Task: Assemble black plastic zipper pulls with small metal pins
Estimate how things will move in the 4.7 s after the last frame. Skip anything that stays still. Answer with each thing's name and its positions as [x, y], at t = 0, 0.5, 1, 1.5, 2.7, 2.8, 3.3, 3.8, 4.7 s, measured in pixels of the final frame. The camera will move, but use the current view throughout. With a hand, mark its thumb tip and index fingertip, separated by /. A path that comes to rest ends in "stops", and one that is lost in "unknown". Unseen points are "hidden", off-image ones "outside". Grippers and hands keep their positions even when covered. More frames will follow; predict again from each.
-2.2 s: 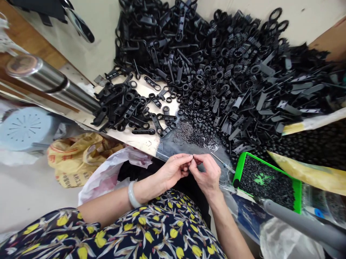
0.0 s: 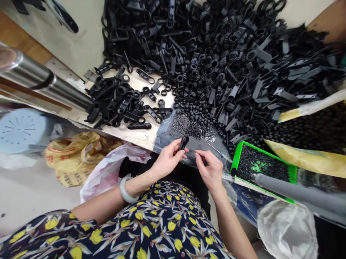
black plastic pull with ring end: [183, 145] [182, 137] [180, 140] [178, 141] [178, 144] [178, 144] [180, 147] [182, 156] [181, 154]
left hand: [185, 151]/[187, 141] [179, 144]/[184, 131] [179, 143]/[179, 145] [182, 144]/[182, 144] [188, 150]/[186, 147] [189, 150]/[187, 147] [191, 152]/[190, 150] [188, 165]/[190, 161] [185, 163]/[188, 160]
right hand: [198, 156]/[194, 154] [198, 153]/[194, 152] [187, 142]/[185, 142] [190, 146]/[188, 146] [190, 155]/[187, 152] [190, 155]/[187, 151] [191, 156]/[189, 153] [188, 159]/[186, 156] [187, 159]/[183, 157]

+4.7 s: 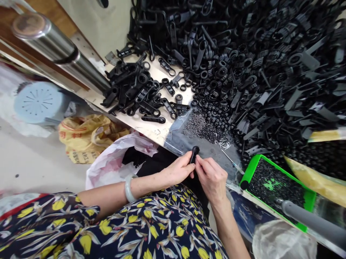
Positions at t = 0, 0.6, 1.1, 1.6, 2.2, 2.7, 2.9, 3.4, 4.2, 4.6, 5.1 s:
black plastic pull with ring end: [194, 155] [194, 155] [194, 155] [194, 154] [193, 151] [191, 155] [189, 154] [189, 142] [191, 145] [191, 145] [201, 147]
flat black plastic cover plate: hidden hidden hidden hidden hidden hidden hidden hidden hidden [263, 115] [263, 150]
left hand: [196, 166]/[199, 163] [194, 167]/[198, 163] [193, 167]/[199, 158] [193, 168]/[198, 156] [194, 167]/[193, 162] [190, 169]/[196, 159] [197, 159]/[198, 157] [198, 145]/[196, 144] [200, 146]/[198, 144] [201, 146]/[197, 144] [213, 149]/[204, 143]
right hand: [198, 162]/[194, 159] [198, 161]/[196, 159] [198, 161]/[197, 159] [198, 158]/[198, 162] [194, 161]/[193, 160] [193, 166]/[190, 165] [225, 146]/[219, 143] [242, 114]/[241, 114] [267, 112]/[263, 110] [257, 114]/[255, 111] [262, 135]/[259, 132]

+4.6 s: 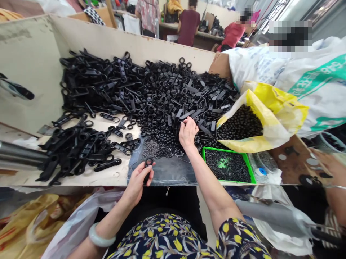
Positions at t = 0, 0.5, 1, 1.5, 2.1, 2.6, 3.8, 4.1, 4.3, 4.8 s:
black plastic pull with ring end: [148, 168] [154, 165] [160, 168] [155, 167] [157, 168] [155, 169] [160, 167] [159, 166] [153, 164] [159, 166]
flat black plastic cover plate: [188, 122] [189, 145] [170, 174] [166, 168] [159, 175] [158, 176] [160, 173] [159, 170] [152, 170] [157, 171]
left hand: [154, 164]/[155, 164] [160, 162]/[158, 161] [168, 172]/[164, 167] [158, 167]/[160, 160] [160, 168]/[163, 162] [161, 169]/[161, 164] [162, 172]/[166, 168] [159, 169]/[164, 168] [156, 166]/[160, 165] [160, 175]/[164, 167]
right hand: [184, 124]/[183, 122] [183, 137]/[182, 135] [167, 178]/[172, 157] [170, 177]/[167, 168] [164, 183]/[159, 172] [164, 184]/[159, 172] [162, 178]/[161, 180] [161, 181]/[158, 177] [166, 174]/[167, 173] [156, 171]/[155, 164]

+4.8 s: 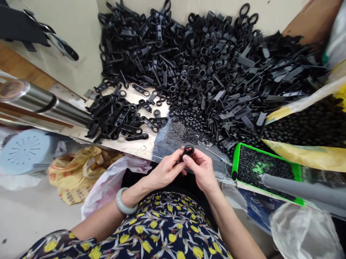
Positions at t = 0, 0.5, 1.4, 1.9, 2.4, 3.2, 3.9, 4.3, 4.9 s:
black plastic pull with ring end: [187, 153] [185, 158] [195, 153] [195, 152] [193, 160] [197, 156] [195, 158] stops
left hand: [187, 162]/[191, 155] [182, 164]/[187, 158] [207, 143]/[207, 142] [203, 151]/[202, 148] [200, 159]/[204, 158] [202, 159]/[202, 156] [200, 158]/[202, 156] stops
right hand: [184, 158]/[182, 150] [182, 163]/[180, 152] [205, 166]/[202, 158] [215, 156]/[211, 151] [211, 149]/[207, 149] [207, 148]/[205, 149] [204, 159]/[201, 158] [204, 161]/[200, 157] [204, 162]/[198, 155]

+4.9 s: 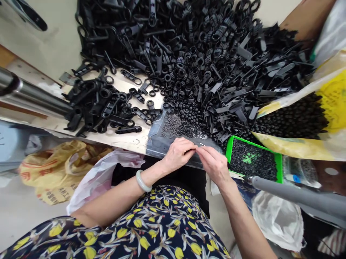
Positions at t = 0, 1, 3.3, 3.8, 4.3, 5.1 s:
black plastic pull with ring end: [189, 151] [192, 150] [121, 114] hidden hidden hidden
black plastic pull with ring end: [142, 116] [142, 116] hidden [140, 113] [156, 145] [161, 148]
grey electric screwdriver: [300, 196] [260, 154] hidden [262, 190] stops
left hand: [195, 150]/[198, 150] [196, 150]/[198, 150] [137, 124]/[144, 119] [142, 114]/[145, 116] [162, 143]/[159, 139] [169, 146]/[165, 143]
right hand: [200, 154]/[194, 148] [223, 144]/[231, 139] unknown

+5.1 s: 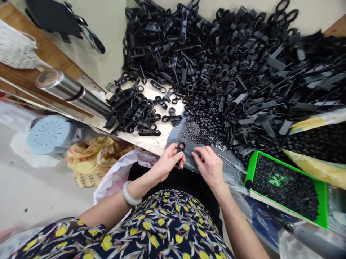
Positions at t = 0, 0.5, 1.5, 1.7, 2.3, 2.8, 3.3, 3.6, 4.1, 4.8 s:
black plastic pull with ring end: [180, 153] [183, 159] [184, 161] [183, 161] [183, 159] [191, 155] [186, 152] [187, 154] stops
small metal pin: hidden hidden hidden hidden hidden hidden [211, 145] [201, 149] [201, 154] [201, 155]
left hand: [187, 153]/[184, 149] [191, 159]/[188, 156] [192, 162]/[190, 160] [191, 162]/[189, 160] [191, 161]/[187, 160] [189, 154]/[193, 155] [202, 148]/[197, 153] [204, 149]/[197, 154] [205, 153]/[199, 157] [203, 154]/[198, 157]
right hand: [195, 153]/[193, 151] [188, 155]/[183, 147] [190, 158]/[185, 151] [190, 158]/[184, 151] [194, 158]/[190, 147] [221, 149]/[217, 148] [212, 147]/[210, 149] [205, 152]/[205, 152] [204, 156]/[203, 157] [203, 159]/[201, 158]

